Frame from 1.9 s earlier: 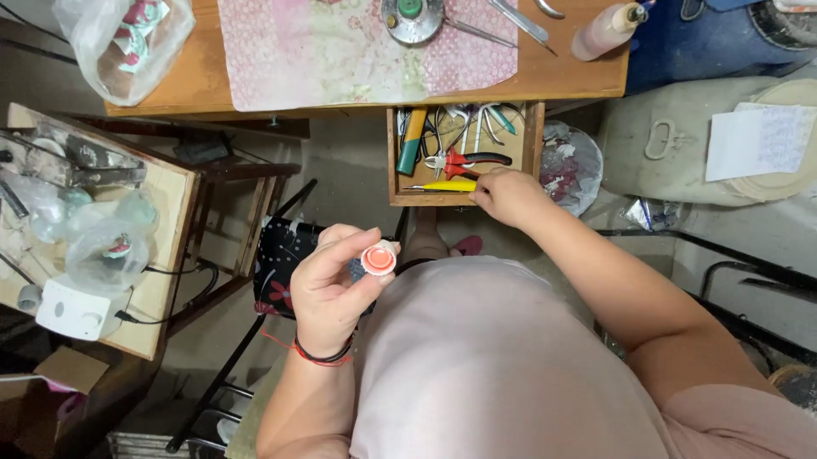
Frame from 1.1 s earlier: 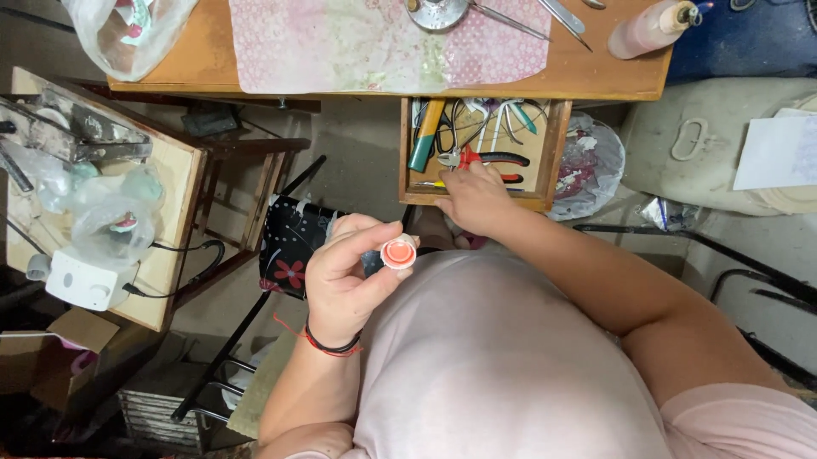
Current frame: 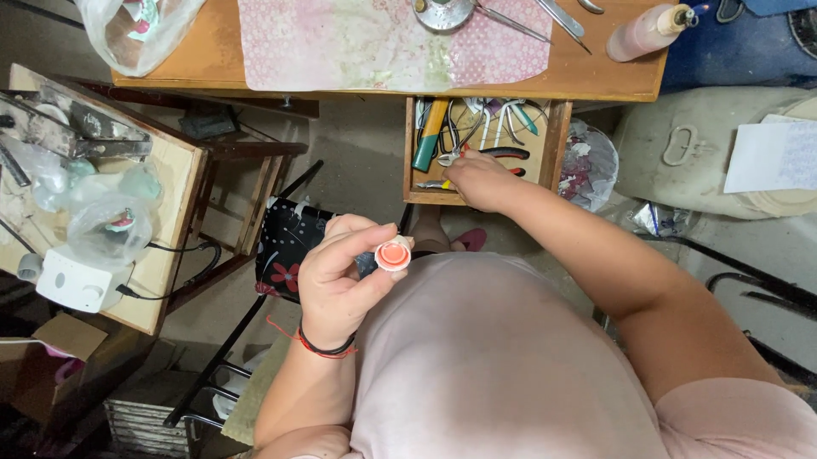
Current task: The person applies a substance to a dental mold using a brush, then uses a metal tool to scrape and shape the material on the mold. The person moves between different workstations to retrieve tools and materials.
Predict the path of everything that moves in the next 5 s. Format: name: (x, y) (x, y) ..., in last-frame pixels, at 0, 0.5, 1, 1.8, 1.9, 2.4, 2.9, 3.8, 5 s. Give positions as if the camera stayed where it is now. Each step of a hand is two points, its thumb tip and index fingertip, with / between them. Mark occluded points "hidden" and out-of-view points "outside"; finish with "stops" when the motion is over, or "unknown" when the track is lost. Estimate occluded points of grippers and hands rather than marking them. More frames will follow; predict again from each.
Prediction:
small bottle with red-orange top: (392, 255) (392, 258) (393, 264) (395, 268) (393, 269) (405, 282) (581, 305) outside outside
yellow utility knife: (443, 185) (448, 183) (477, 166) (511, 130) (511, 130) (511, 130) (511, 130) (511, 130) hidden
blue-handled paintbrush: hidden hidden (492, 197) (492, 197) (462, 199) (440, 206) outside outside outside
left hand: (410, 267)/(394, 229) (408, 269)/(393, 232) (409, 274)/(394, 238) (411, 279)/(396, 240) (408, 278)/(395, 243) (420, 296)/(407, 256) (578, 328)/(595, 289) outside outside
right hand: (447, 187)/(454, 184) (453, 185)/(459, 186) (472, 168)/(469, 165) (426, 205)/(450, 187) (427, 198)/(449, 191) (456, 182)/(452, 175) (748, 299)/(754, 276) outside outside

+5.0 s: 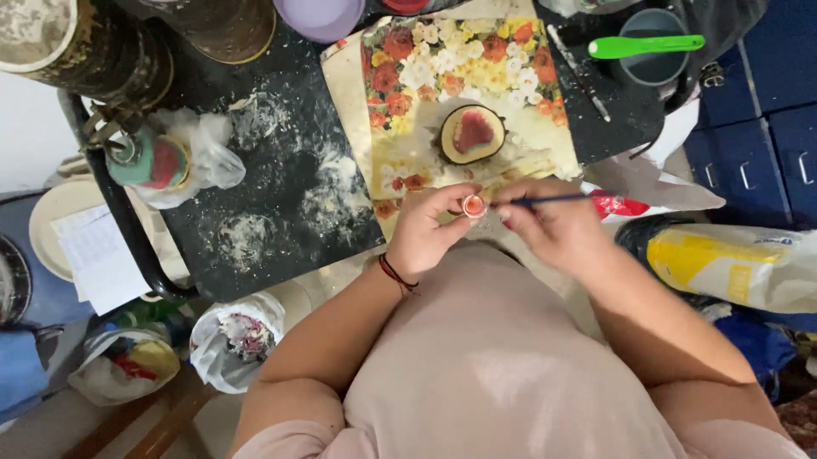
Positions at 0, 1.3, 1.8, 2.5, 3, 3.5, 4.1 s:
small bottle with red-orange top: (474, 205) (440, 210) (447, 215) (461, 197) (460, 175) (448, 181) (454, 199)
blue-handled paintbrush: (543, 200) (434, 2) (521, 13) (594, 74) (630, 47) (572, 42) (581, 42)
left hand: (479, 219)/(478, 191) (443, 217)/(443, 196) (449, 224)/(450, 203) (465, 213)/(469, 182) (466, 192)/(465, 159) (450, 195)/(451, 166) (459, 211)/(462, 182)
right hand: (500, 204)/(496, 200) (449, 64)/(451, 70) (488, 57)/(492, 66) (527, 121)/(514, 124) (530, 178)/(515, 173) (512, 153)/(501, 156) (510, 139)/(504, 143)

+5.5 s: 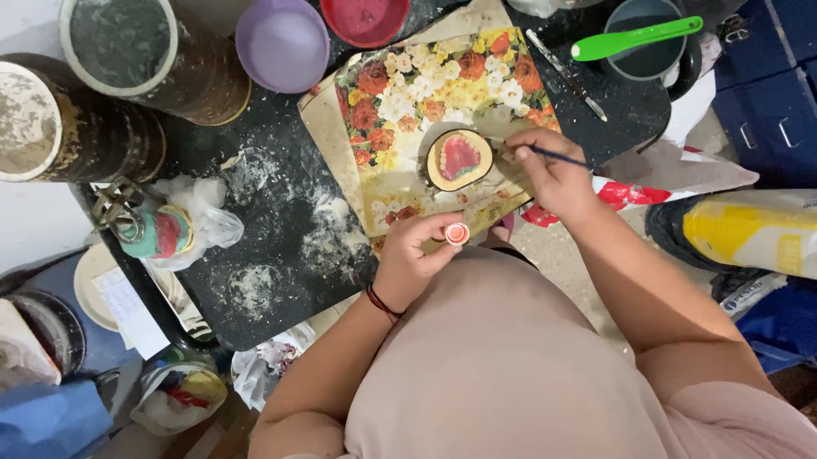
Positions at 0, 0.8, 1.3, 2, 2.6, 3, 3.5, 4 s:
small bottle with red-orange top: (456, 233) (447, 236) (446, 241) (442, 242) (453, 246) (454, 246) (452, 243) (443, 247)
blue-handled paintbrush: (543, 152) (537, 165) (415, 123) (520, 157) (519, 161) (537, 139) (539, 146) (451, 121)
left hand: (463, 247)/(461, 217) (453, 248)/(453, 218) (453, 254)/(453, 222) (446, 256)/(447, 224) (456, 256)/(460, 227) (459, 257)/(459, 225) (458, 256)/(460, 224) (448, 258)/(448, 229)
right hand: (515, 147)/(505, 145) (512, 167)/(509, 169) (425, 165)/(431, 166) (495, 166)/(485, 164) (495, 167)/(487, 163) (506, 141)/(496, 139) (506, 151)/(499, 148) (441, 157)/(435, 153)

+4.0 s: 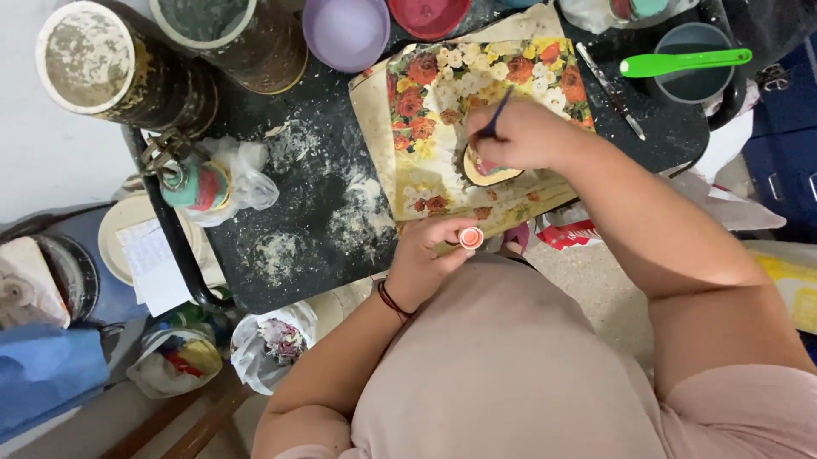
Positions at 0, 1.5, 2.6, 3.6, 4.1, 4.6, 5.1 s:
small bottle with red-orange top: (471, 237) (512, 234) outside outside outside outside outside
blue-handled paintbrush: (495, 117) (630, 202) outside outside outside outside outside
left hand: (474, 248)/(479, 220) (507, 252)/(511, 218) outside outside outside outside outside
right hand: (480, 151)/(474, 147) (597, 187)/(584, 185) outside outside outside outside outside

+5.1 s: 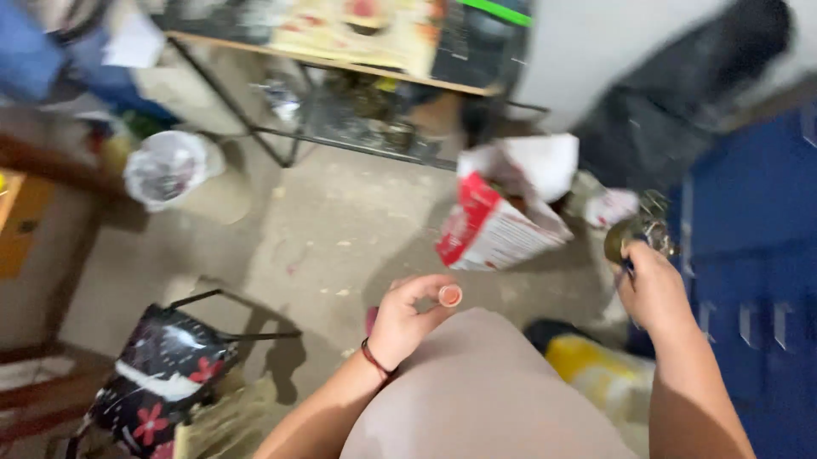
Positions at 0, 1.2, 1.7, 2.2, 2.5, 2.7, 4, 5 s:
small bottle with red-orange top: (449, 296) (265, 12) outside stops
blue-handled paintbrush: (631, 269) (386, 55) outside outside outside outside outside outside
brass dental flask ring: (638, 238) (388, 36) outside outside outside outside outside (9, 51)
left hand: (450, 307)/(453, 290) (270, 22)/(268, 15) (277, 15)/outside outside outside outside outside outside
right hand: (620, 274)/(624, 258) (379, 52)/(389, 43) outside outside outside outside outside outside

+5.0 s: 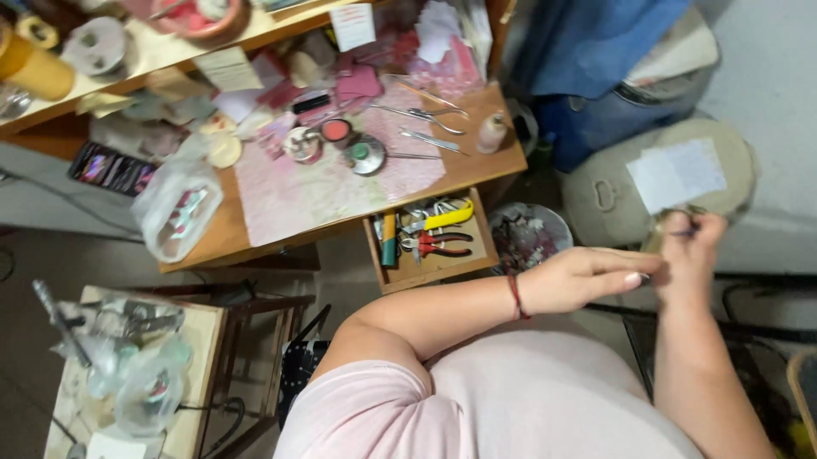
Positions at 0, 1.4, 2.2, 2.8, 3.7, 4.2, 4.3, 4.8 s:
blue-handled paintbrush: (683, 232) outside outside outside outside outside outside outside
brass dental flask ring: (664, 235) outside outside outside outside outside outside outside
small bottle with light blue top: hidden (601, 204) outside outside stops
left hand: (633, 283)/(657, 267) (595, 223)/(595, 192) outside outside outside outside outside outside
right hand: (680, 214)/(689, 218) outside outside outside outside outside outside outside

